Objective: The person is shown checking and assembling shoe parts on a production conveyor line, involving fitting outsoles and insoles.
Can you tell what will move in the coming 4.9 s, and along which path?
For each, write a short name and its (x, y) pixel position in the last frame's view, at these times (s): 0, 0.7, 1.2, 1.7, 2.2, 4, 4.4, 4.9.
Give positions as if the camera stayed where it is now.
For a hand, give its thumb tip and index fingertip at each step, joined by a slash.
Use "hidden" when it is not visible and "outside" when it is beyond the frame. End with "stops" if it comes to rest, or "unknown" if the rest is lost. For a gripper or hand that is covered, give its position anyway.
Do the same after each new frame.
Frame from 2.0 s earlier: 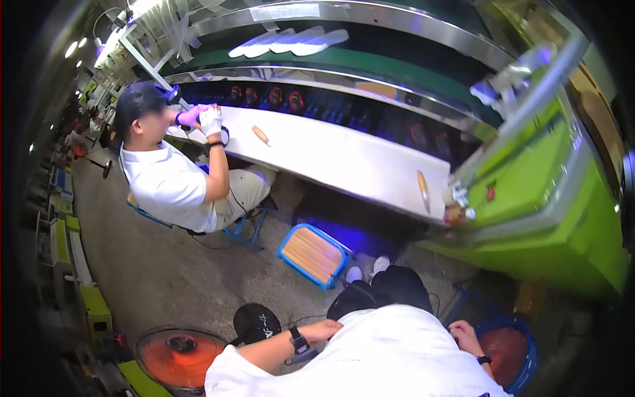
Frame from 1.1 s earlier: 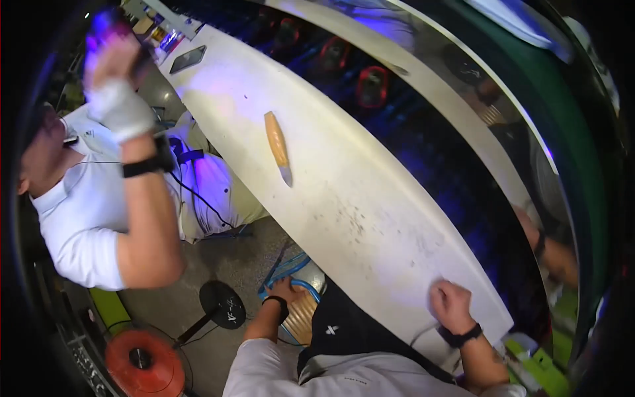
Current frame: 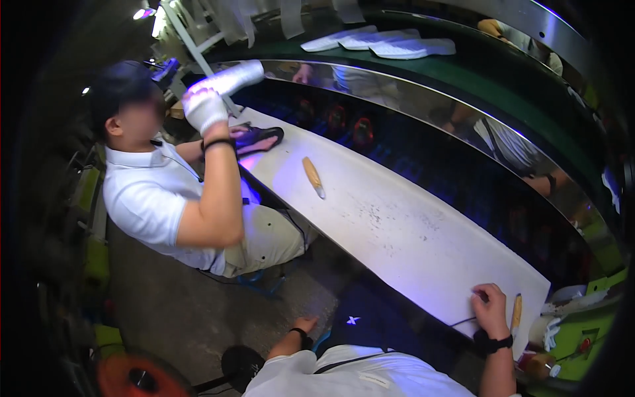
black shoe upper with red laces: (336, 119) (336, 119) (336, 119) (336, 119) (336, 119) (336, 119) (336, 119) (347, 127)
left hand: (318, 318)/(315, 324) (282, 367)/(277, 364) (357, 305)/(348, 306) (376, 322)/(371, 314) (392, 339)/(385, 330) unknown
right hand: (474, 299)/(476, 292) (478, 314)/(479, 302) (480, 298)/(482, 292) unknown

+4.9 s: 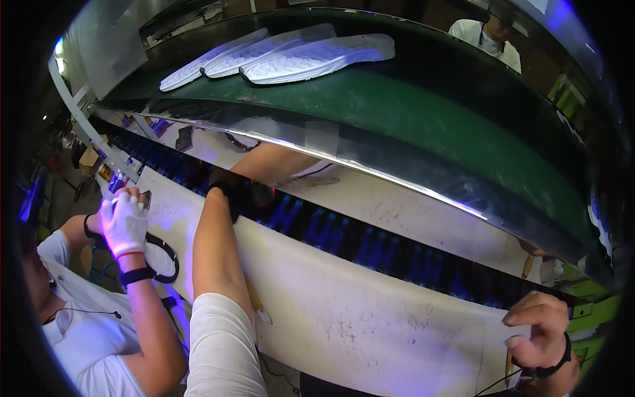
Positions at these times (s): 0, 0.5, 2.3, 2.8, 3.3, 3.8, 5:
black shoe upper with red laces: (261, 196) (301, 233) (456, 387) (456, 387) (441, 363) (445, 353) outside
white shoe sole with black tread: (263, 52) (263, 52) (263, 52) (263, 52) (263, 52) (258, 53) outside
left hand: (237, 167)/(221, 168) (296, 234)/(291, 227) outside outside (285, 128)/(267, 116) (234, 81)/(219, 67) outside/(483, 386)
right hand: (501, 344)/(508, 323) (468, 370)/(475, 351) (548, 339)/(539, 337) (531, 328)/(528, 336) (428, 383)/(457, 348) (425, 371)/(456, 344) outside

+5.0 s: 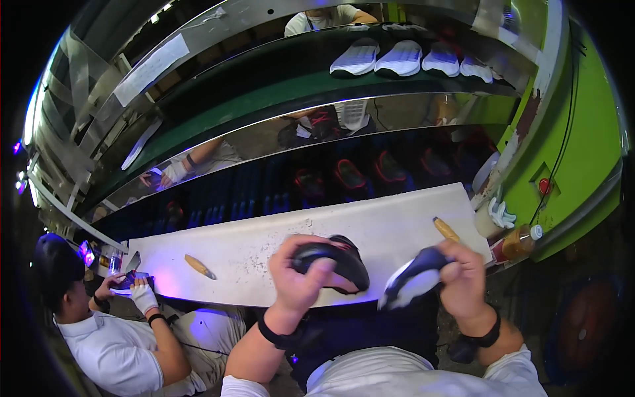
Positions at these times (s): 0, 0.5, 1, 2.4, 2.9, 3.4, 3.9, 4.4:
black shoe upper with red laces: (332, 262) (354, 284) (359, 305) (349, 274) (331, 314) (320, 308) (319, 292) (331, 269)
white shoe sole with black tread: (414, 278) (367, 311) (365, 341) (374, 303) (349, 338) (329, 329) (321, 314) (361, 263)
left hand: (339, 263)/(327, 243) (367, 330)/(347, 314) (366, 354)/(340, 346) (384, 332)/(364, 283) (352, 368)/(319, 337) (321, 344)/(305, 322) (294, 322)/(292, 304) (352, 300)/(327, 260)
right hand: (439, 275)/(425, 267) (373, 320)/(383, 306) (373, 352)/(390, 329) (445, 285)/(373, 275) (352, 351)/(361, 336) (338, 336)/(346, 316) (343, 296)/(347, 272) (369, 257)/(339, 214)

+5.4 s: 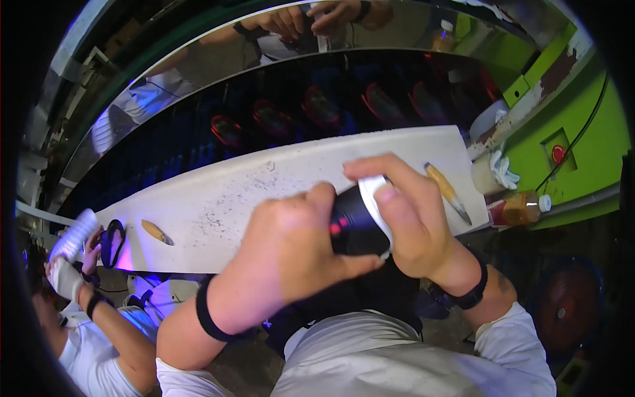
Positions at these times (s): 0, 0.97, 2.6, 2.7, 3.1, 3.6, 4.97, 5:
left hand: (363, 259)/(325, 213) (227, 299)/(215, 252) (241, 338)/(249, 332) (259, 341)/(260, 344) outside (295, 393)/(299, 392) (290, 374)/(302, 380) (290, 377)/(302, 384)

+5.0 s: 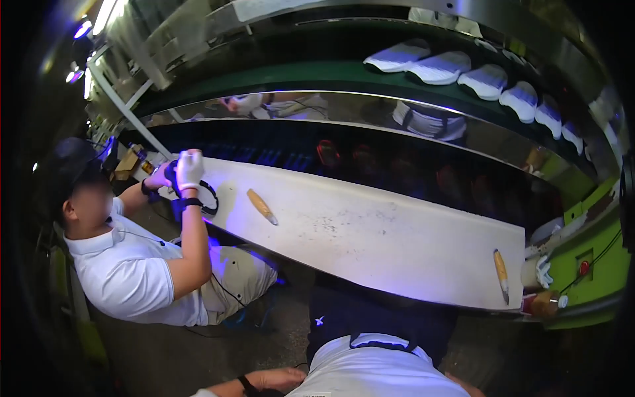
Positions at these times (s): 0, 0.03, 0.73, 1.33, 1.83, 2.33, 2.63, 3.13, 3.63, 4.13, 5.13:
black shoe upper with red laces: (365, 159) (365, 159) (365, 159) (365, 159) (365, 159) (365, 159) (343, 161) (381, 232) (398, 224) (460, 275) (444, 284)
white shoe sole with black tread: (440, 67) (440, 67) (440, 67) (440, 67) (440, 67) (440, 67) (411, 57) (417, 94) (480, 287) (449, 308) (437, 326)
left hand: (306, 374)/(312, 383) (304, 377)/(309, 386) (298, 366)/(302, 371) (343, 387)/(385, 373) outside (367, 174)/(358, 171) (353, 157)/(339, 157) (357, 204)/(356, 204) (417, 265)/(419, 238) (434, 315)/(425, 283) (426, 335)/(408, 325)
right hand: (434, 369)/(429, 377) (434, 373)/(429, 381) (433, 386)/(429, 386) (426, 264)/(427, 257) (424, 269)/(425, 265) (394, 108)/(395, 79) (383, 79)/(389, 79) (443, 133)/(445, 128) (507, 294)/(498, 287) (457, 313)/(456, 306) (443, 333)/(458, 296)

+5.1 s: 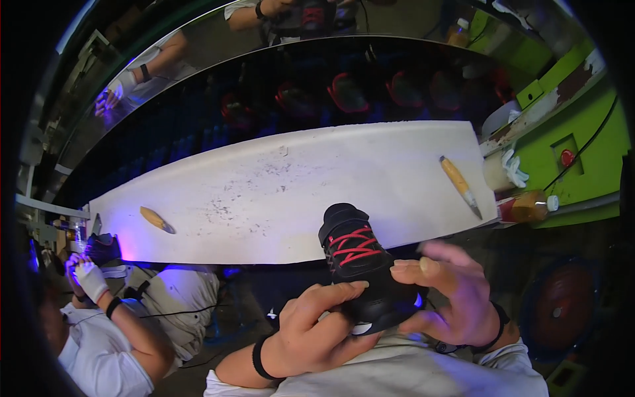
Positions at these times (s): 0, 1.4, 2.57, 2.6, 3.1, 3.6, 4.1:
black shoe upper with red laces: (363, 266) (313, 274) (335, 210) (334, 211) (290, 240) (368, 220) (287, 232)
white shoe sole with black tread: (385, 316) (336, 320) (378, 193) (373, 196) (350, 199) (389, 202) (291, 271)
left hand: (378, 321)/(343, 322) (340, 342)/(298, 306) (348, 248)/(293, 167) (346, 247)/(299, 174) (300, 268)/(265, 213) (375, 260)/(339, 199) (278, 297)/(271, 219)
right hand: (393, 333)/(400, 269) (334, 328)/(346, 313) (436, 145)/(367, 120) (433, 149)/(353, 121) (395, 160)/(363, 144) (411, 195)/(362, 167) (322, 276)/(327, 216)

